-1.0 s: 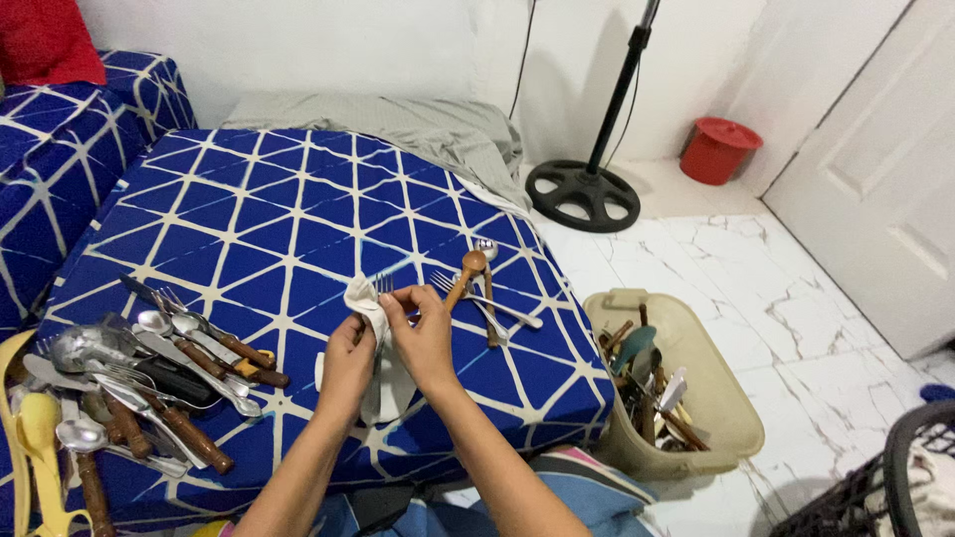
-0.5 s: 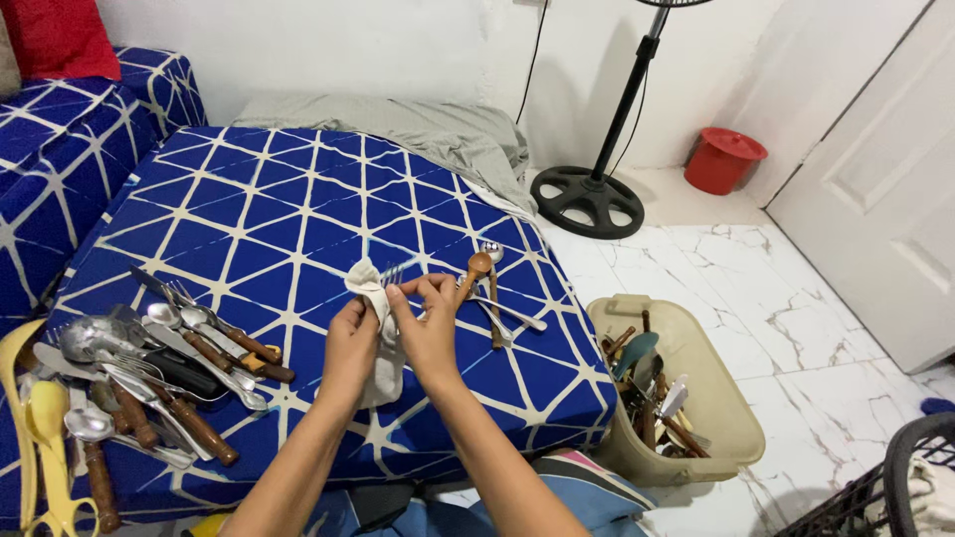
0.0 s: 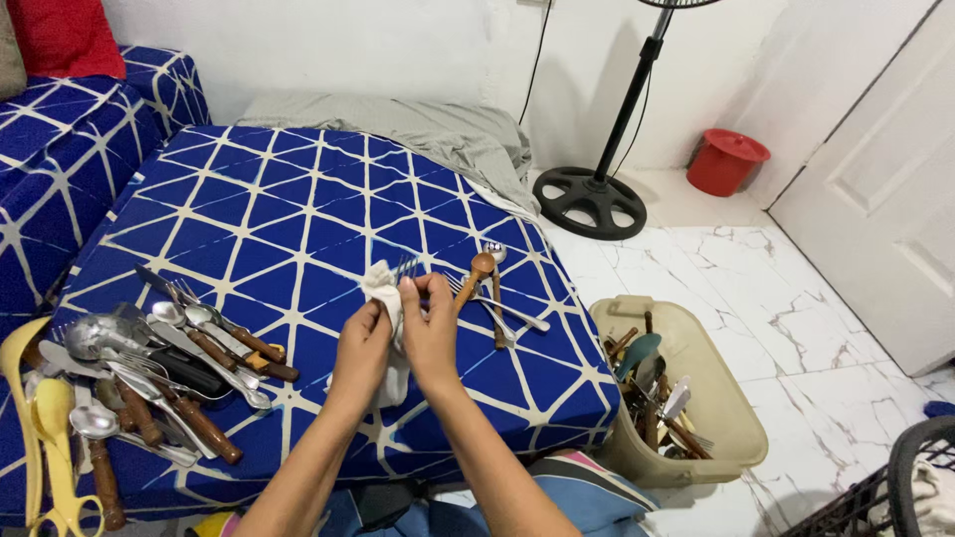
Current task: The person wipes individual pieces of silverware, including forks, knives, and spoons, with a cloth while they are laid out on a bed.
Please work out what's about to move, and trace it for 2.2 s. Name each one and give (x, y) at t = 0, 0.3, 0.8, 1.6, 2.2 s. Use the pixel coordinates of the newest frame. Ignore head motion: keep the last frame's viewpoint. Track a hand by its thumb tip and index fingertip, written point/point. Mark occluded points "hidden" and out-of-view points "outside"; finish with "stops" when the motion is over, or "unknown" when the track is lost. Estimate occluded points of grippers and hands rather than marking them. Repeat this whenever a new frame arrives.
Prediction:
white cloth: (386, 328) (398, 341) (400, 339) (396, 343) (401, 352)
silver metal fork: (400, 288) (415, 288) (413, 289) (409, 286) (423, 277)
left hand: (388, 310)/(401, 313) (396, 326)/(410, 330) (396, 326)/(409, 328) (391, 321)/(399, 333) (397, 327)/(406, 336)
right hand: (406, 281)/(409, 294) (422, 274)/(426, 287) (419, 276)/(424, 288) (416, 274)/(422, 284) (430, 260)/(433, 273)

